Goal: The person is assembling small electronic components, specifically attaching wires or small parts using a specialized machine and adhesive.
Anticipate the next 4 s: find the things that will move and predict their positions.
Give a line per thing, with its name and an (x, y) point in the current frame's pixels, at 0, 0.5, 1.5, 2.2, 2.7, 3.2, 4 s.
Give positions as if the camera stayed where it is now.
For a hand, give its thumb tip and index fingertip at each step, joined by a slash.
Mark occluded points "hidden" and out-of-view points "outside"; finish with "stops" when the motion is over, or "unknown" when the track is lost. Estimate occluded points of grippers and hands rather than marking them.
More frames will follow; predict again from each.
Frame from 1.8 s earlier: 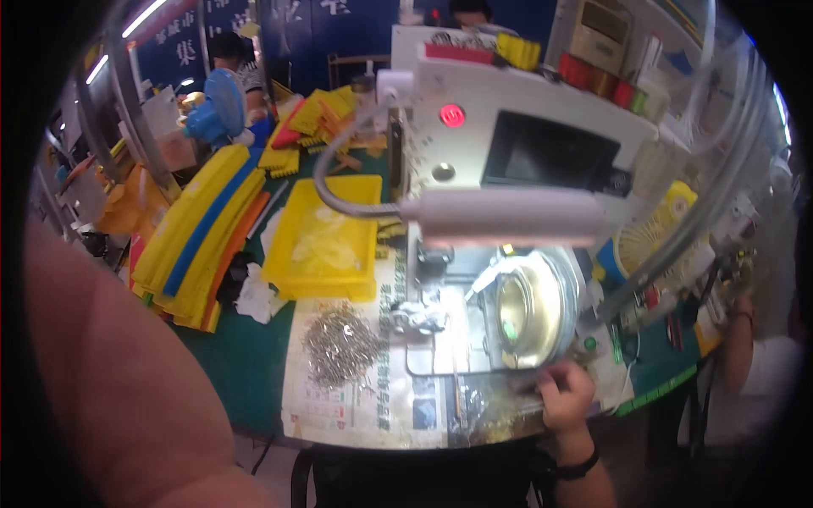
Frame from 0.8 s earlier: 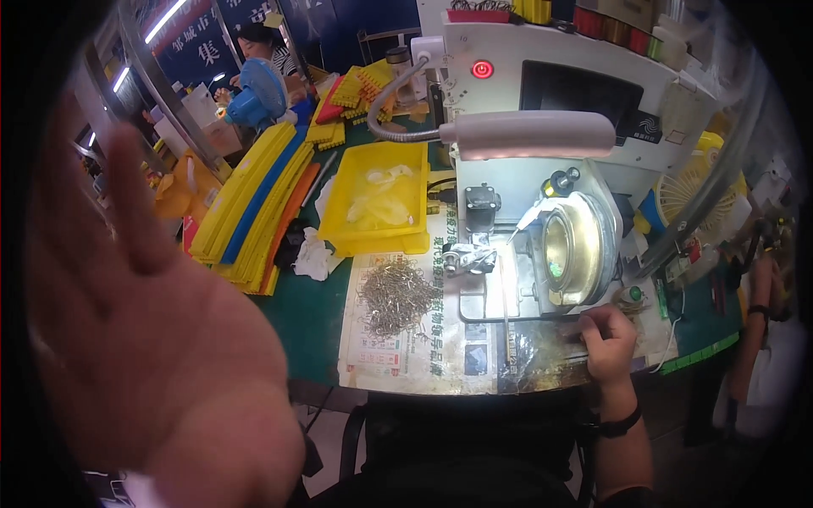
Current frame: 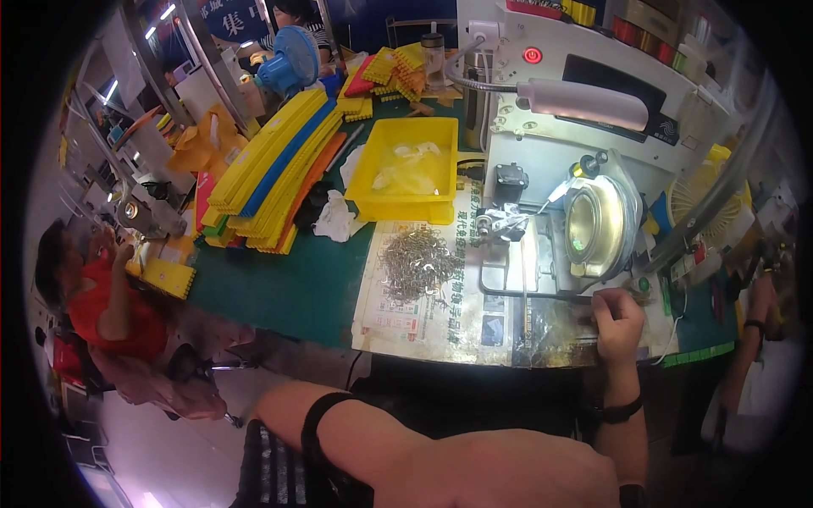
crumpled white tissue: (335, 217) (335, 217) (335, 217) (335, 217) (369, 269) (487, 321) (502, 339)
left hand: outside outside (388, 311)/(388, 305) (344, 237)/(338, 226) (338, 290)/(335, 279) (464, 364)/(469, 352) (425, 335)/(443, 336)
right hand: (596, 299)/(597, 300) (596, 300)/(597, 301) (454, 343)/(454, 320) (475, 341)/(478, 334) (483, 345)/(485, 320) (515, 319)/(479, 296) (527, 326)/(510, 311)

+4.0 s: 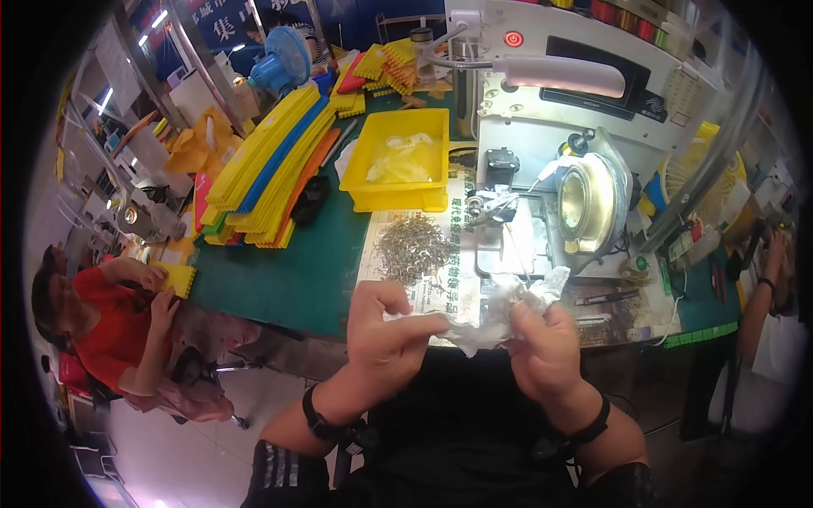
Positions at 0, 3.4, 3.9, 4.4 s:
crumpled white tissue: (495, 317) (697, 418) hidden hidden
eyeglasses: hidden (539, 428) (449, 387) (432, 376)
left hand: (420, 318)/(436, 317) (403, 444)/(443, 413) (396, 379)/(406, 370) (368, 373)/(373, 356)
right hand: (521, 304)/(503, 290) (694, 429)/(699, 389) unknown

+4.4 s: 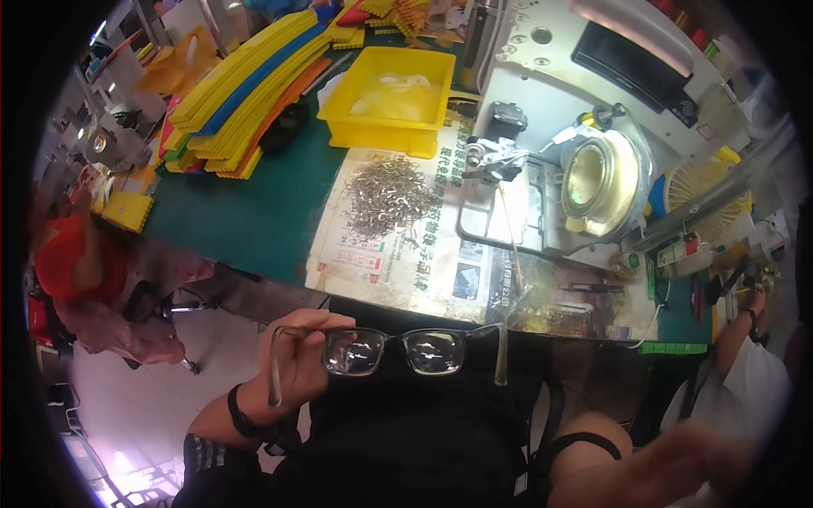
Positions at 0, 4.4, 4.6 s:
eyeglasses: (395, 347) (437, 348) (394, 350)
left hand: (320, 334)/(329, 314) (355, 326)/(367, 310) (346, 329)/(355, 314)

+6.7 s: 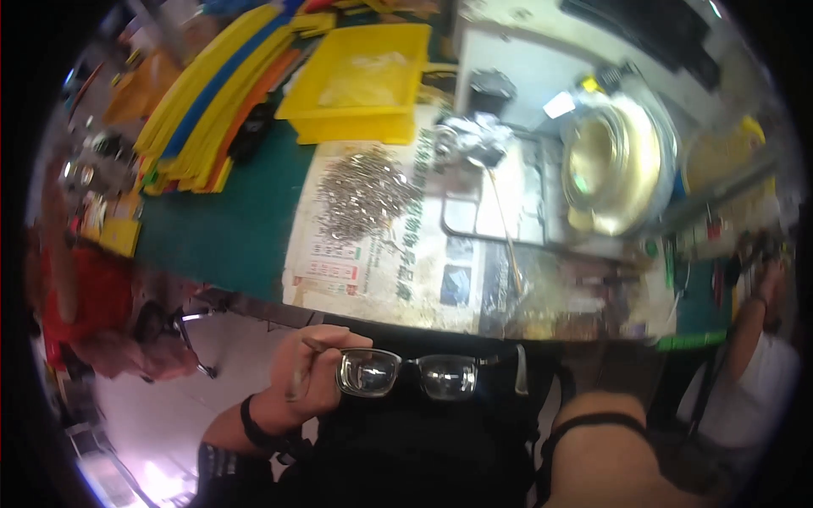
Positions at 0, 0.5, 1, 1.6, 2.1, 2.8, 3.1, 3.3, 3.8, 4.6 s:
crumpled white tissue: hidden hidden (584, 388) (590, 460) outside (469, 277) (470, 280) (466, 277) (243, 130) (273, 134)
eyeglasses: (409, 371) (371, 356) (417, 379) outside hidden hidden hidden hidden hidden hidden
left hand: (334, 350)/(344, 336) (296, 335)/(301, 310) (338, 354)/(344, 326) outside unknown
right hand: outside outside (575, 382)/(599, 371) (640, 505)/(640, 479) outside (493, 280)/(487, 224) (475, 281)/(486, 224) (455, 294)/(465, 228) (507, 321)/(514, 237) (498, 337)/(495, 298)

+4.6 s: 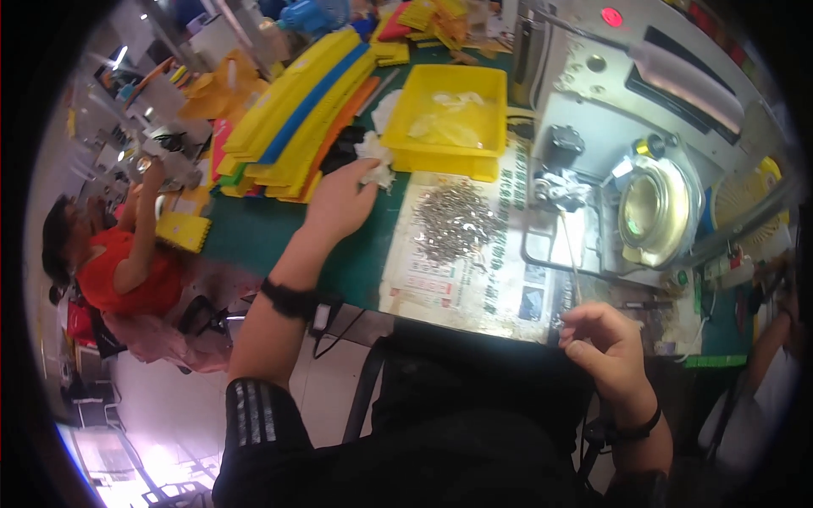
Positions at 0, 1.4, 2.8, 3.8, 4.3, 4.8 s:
left hand: (374, 183)/(378, 165) (417, 270)/(417, 264) (434, 290)/(436, 281) (537, 207)/(530, 195) (554, 166)/(547, 166) (523, 212)/(513, 204)
right hand: (567, 347)/(566, 317) (497, 396)/(489, 381) (519, 282)/(517, 279) (582, 214)/(577, 220) (587, 210)/(582, 212) (579, 193)/(580, 198)

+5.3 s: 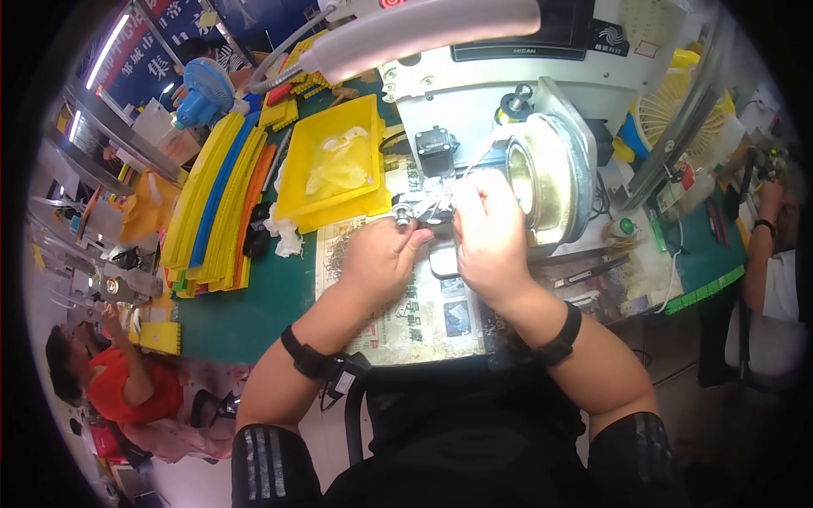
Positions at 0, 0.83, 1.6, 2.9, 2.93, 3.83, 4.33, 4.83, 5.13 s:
left hand: (427, 236)/(415, 234) (368, 233)/(372, 221) (420, 234)/(410, 234) (452, 175)/(455, 182) (450, 175)/(450, 179) (428, 287)/(418, 269) (424, 232)/(399, 243) (435, 264)/(415, 225) (391, 247)/(385, 228)
right hand: (460, 189)/(458, 200) (597, 287)/(577, 290) (460, 183)/(455, 195) (453, 181)/(447, 186) (453, 180)/(446, 185) (462, 211)/(455, 216) (458, 186)/(458, 195) (461, 213)/(453, 211) (464, 269)/(459, 261)

